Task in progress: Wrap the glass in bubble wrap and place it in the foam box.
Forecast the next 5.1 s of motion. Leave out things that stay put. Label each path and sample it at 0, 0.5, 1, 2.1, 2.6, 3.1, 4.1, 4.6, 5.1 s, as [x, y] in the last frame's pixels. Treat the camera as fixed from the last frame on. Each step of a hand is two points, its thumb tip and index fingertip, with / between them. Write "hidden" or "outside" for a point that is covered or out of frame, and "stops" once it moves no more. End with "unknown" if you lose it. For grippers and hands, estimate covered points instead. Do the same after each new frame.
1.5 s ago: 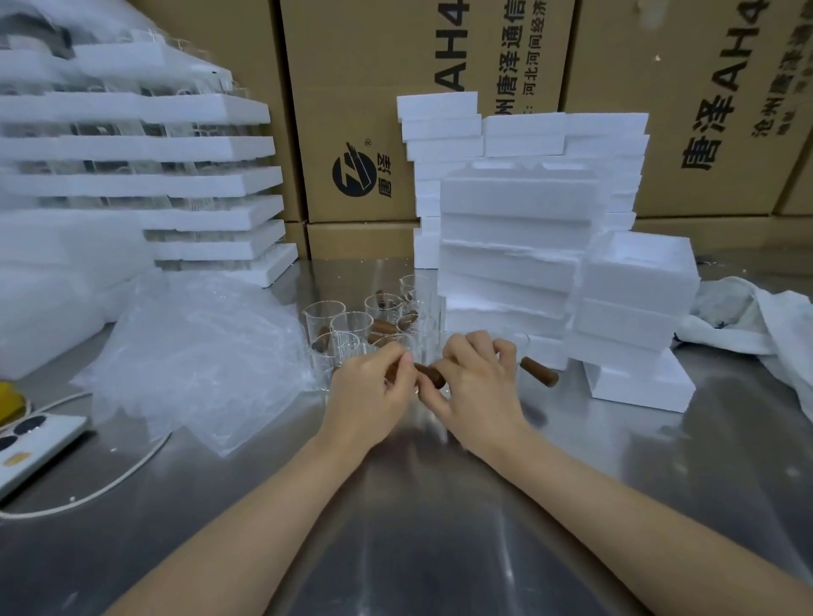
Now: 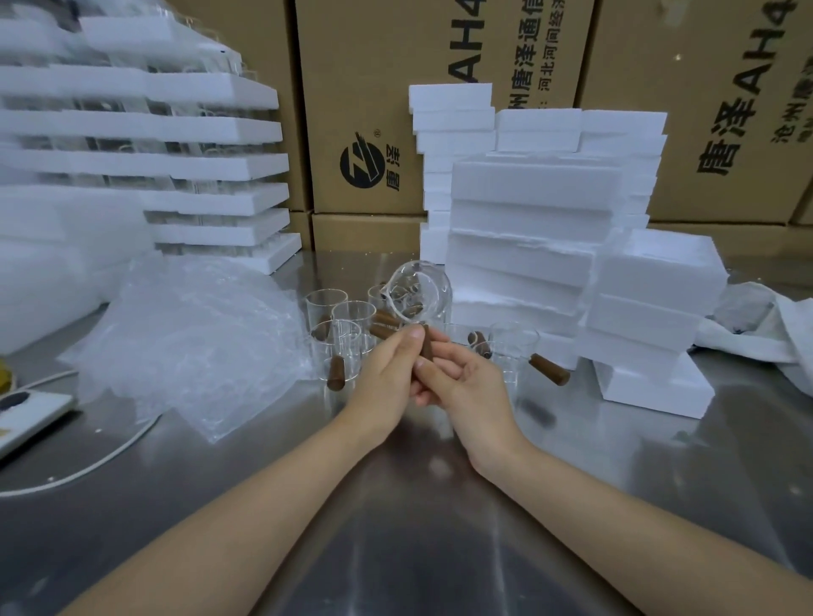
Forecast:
glass cup with wooden handle: [418, 293] [417, 292] [423, 299] [453, 304] [450, 309] [444, 316] [432, 303] [403, 295] [403, 309]
left hand: [417, 329]/[445, 343] [431, 333]/[448, 326] [439, 338]/[418, 349] [423, 322]/[414, 292] [435, 311]/[440, 321] [435, 309]/[445, 324] [423, 309]/[431, 311] [377, 303]/[415, 307] [377, 316]/[418, 315]
right hand: [412, 361]/[411, 341] [427, 351]/[410, 336] [424, 354]/[398, 348] [458, 319]/[440, 324] [454, 327]/[442, 330] [441, 341]/[446, 327] [459, 323]/[459, 316] [444, 340]/[432, 315] [448, 347]/[429, 329]

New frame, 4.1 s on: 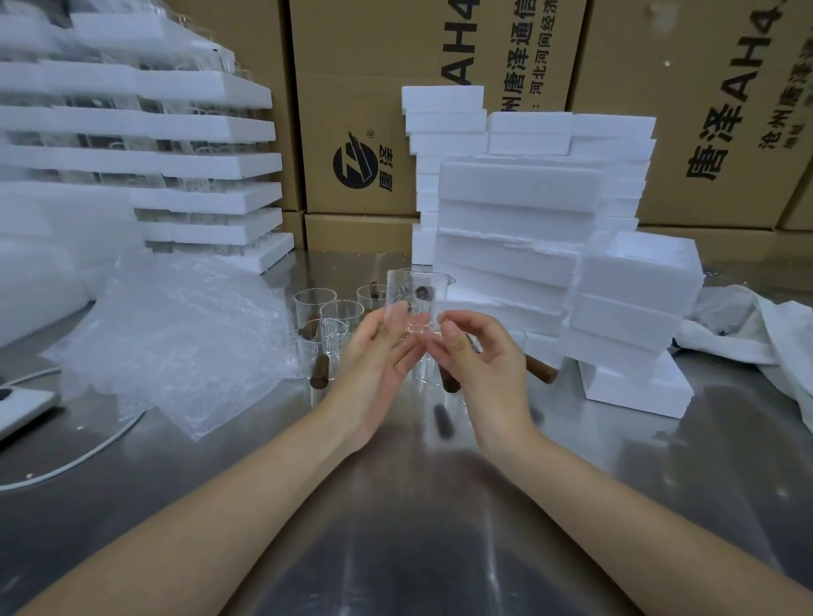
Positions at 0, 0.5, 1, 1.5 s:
glass cup with wooden handle: [417, 301] [387, 293] [388, 306] [442, 309]
left hand: [407, 306]/[416, 309] [362, 300]/[400, 305] [363, 314]/[404, 313] [429, 328]/[416, 314]
right hand: [442, 321]/[443, 314] [427, 337]/[415, 312] [432, 345]/[412, 326] [444, 308]/[427, 313]

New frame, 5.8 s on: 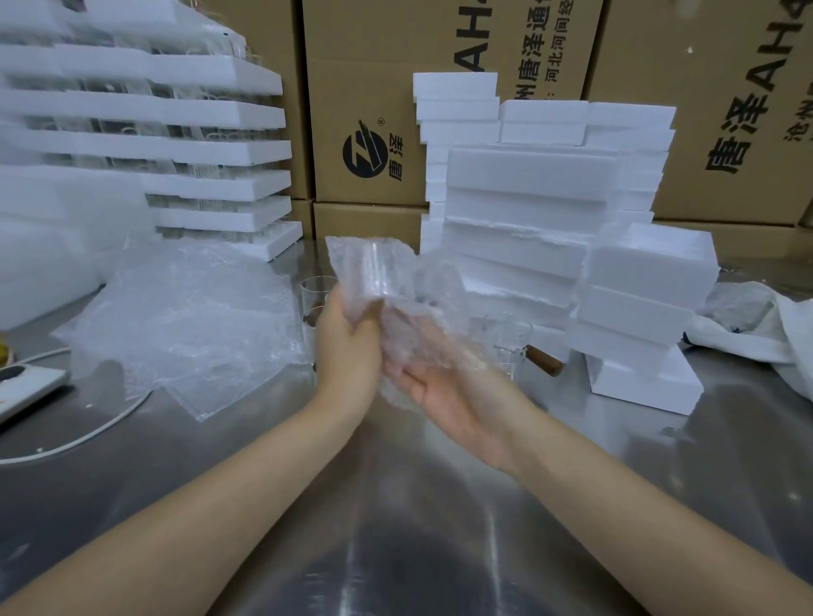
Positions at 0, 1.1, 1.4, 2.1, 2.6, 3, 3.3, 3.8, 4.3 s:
glass cup with wooden handle: [381, 279] [443, 332] [434, 302] [413, 331] [410, 338] [414, 350] [415, 359] [416, 360] [424, 359]
bubble wrap sheet: [404, 305] [426, 343] [421, 299] [412, 311] [413, 327] [414, 347] [415, 358] stops
left hand: [375, 297]/[379, 278] [409, 295]/[428, 264] [363, 243]/[370, 246] [400, 289]/[414, 322] [434, 302]/[411, 291] [435, 314]/[428, 313] [433, 314]/[411, 243] [420, 315]/[439, 287] [425, 321]/[438, 295]
right hand: [397, 345]/[377, 317] [406, 324]/[439, 314] [483, 274]/[442, 281] [435, 303]/[401, 298] [420, 314]/[389, 312] [420, 329]/[397, 320] [418, 334]/[384, 328] [425, 323]/[397, 319] [449, 324]/[404, 330]

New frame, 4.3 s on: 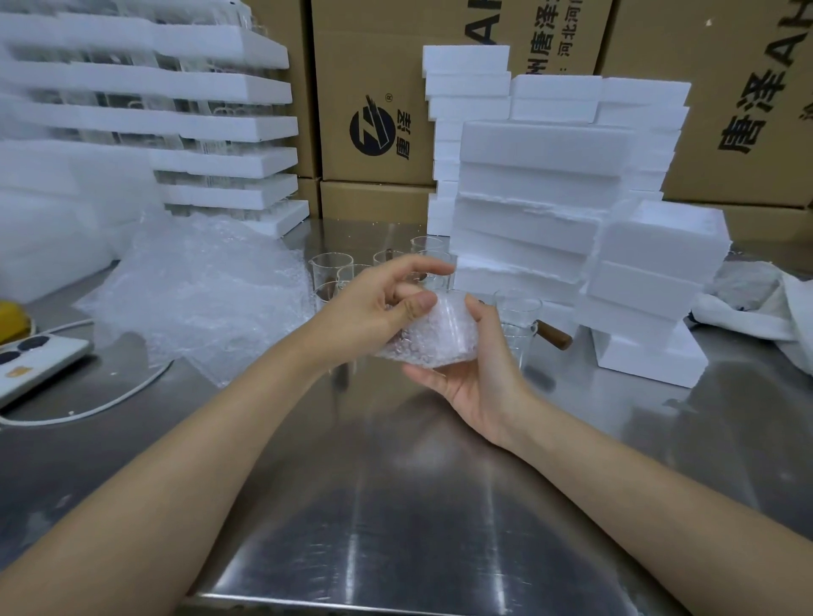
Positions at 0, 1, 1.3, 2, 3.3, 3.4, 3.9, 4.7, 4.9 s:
glass cup with wooden handle: [438, 330] [441, 317] [430, 319] [430, 318] [431, 324] [432, 323] [431, 321] [447, 296] [447, 303]
bubble wrap sheet: [432, 330] [438, 317] [428, 319] [429, 318] [430, 324] [432, 323] [431, 320] [442, 293] [445, 300]
left hand: [441, 291]/[453, 267] [436, 274]/[448, 231] [423, 277]/[422, 297] [415, 290]/[391, 315] [421, 294]/[417, 292] [430, 304]/[447, 281] [430, 308]/[446, 276] [432, 283]/[416, 245] [430, 265]/[441, 265]
right hand: [463, 297]/[418, 303] [409, 348]/[439, 281] [407, 360]/[432, 289] [415, 350]/[436, 282] [394, 353]/[444, 279] [396, 352]/[444, 286] [392, 357]/[422, 294] [435, 304]/[465, 272] [436, 306]/[462, 278]

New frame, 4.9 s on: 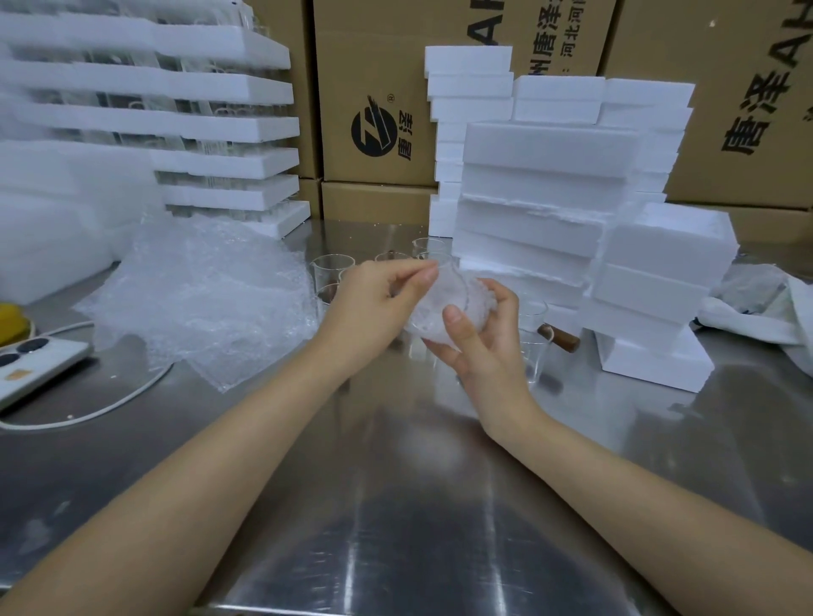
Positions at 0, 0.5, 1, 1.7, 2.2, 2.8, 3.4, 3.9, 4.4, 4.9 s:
glass cup with wooden handle: [451, 306] [459, 292] [455, 292] [419, 293] [405, 274] [355, 248] [403, 330] [372, 347] [364, 358] [363, 363]
bubble wrap sheet: [448, 304] [453, 289] [447, 289] [413, 289] [398, 271] [347, 238] [403, 318] [378, 338] [374, 349] [376, 356]
white foam box base: [551, 146] [551, 146] [551, 146] [537, 141] [536, 94] [510, 427] [430, 433] [378, 381] stops
left hand: [433, 269]/[445, 268] [439, 275]/[394, 216] [436, 327]/[465, 316] [398, 307]/[419, 284] [384, 281]/[401, 256] [324, 231]/[321, 244] [398, 285]/[386, 280] [385, 322]/[377, 302] [372, 335]/[371, 322] [366, 341]/[367, 333]
right hand: [440, 309]/[466, 281] [444, 299]/[484, 270] [429, 304]/[479, 275] [517, 161]/[536, 100] [518, 114]/[537, 59] [483, 342]/[496, 363] [477, 328]/[437, 317] [425, 377]/[420, 369] stops

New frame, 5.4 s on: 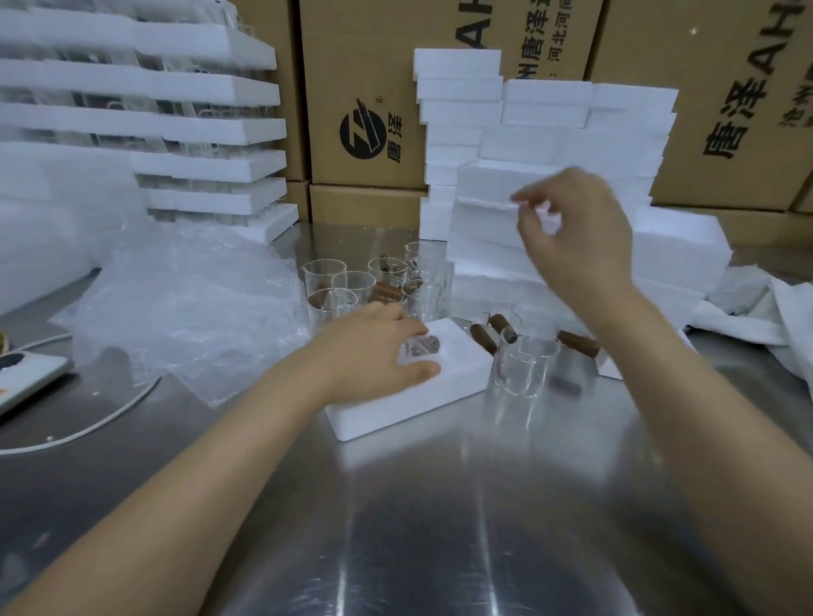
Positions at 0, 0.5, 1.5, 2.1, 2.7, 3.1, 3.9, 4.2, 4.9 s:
white foam box base: [406, 381] [412, 367] [410, 380] [410, 380] [405, 386] [395, 386] [396, 387] [395, 387] [393, 394]
white foam box lid: [527, 185] [517, 123] [415, 317] [414, 321] [408, 330] [394, 336] [395, 337] [393, 338] [389, 341]
left hand: [437, 361]/[428, 321] [449, 329]/[433, 289] [431, 322]/[391, 271] [429, 354]/[401, 276] [403, 361]/[388, 283] [388, 359]/[379, 286] [348, 415]/[342, 294] [337, 407]/[341, 297] [341, 318]/[307, 383]
right hand: [524, 203]/[516, 199] [504, 145]/[524, 127] [466, 289]/[446, 283] [470, 306]/[456, 303] [450, 301]/[439, 306] [432, 305]/[427, 293] [433, 307]/[437, 307] [434, 305]/[437, 306] [430, 316]/[434, 308]

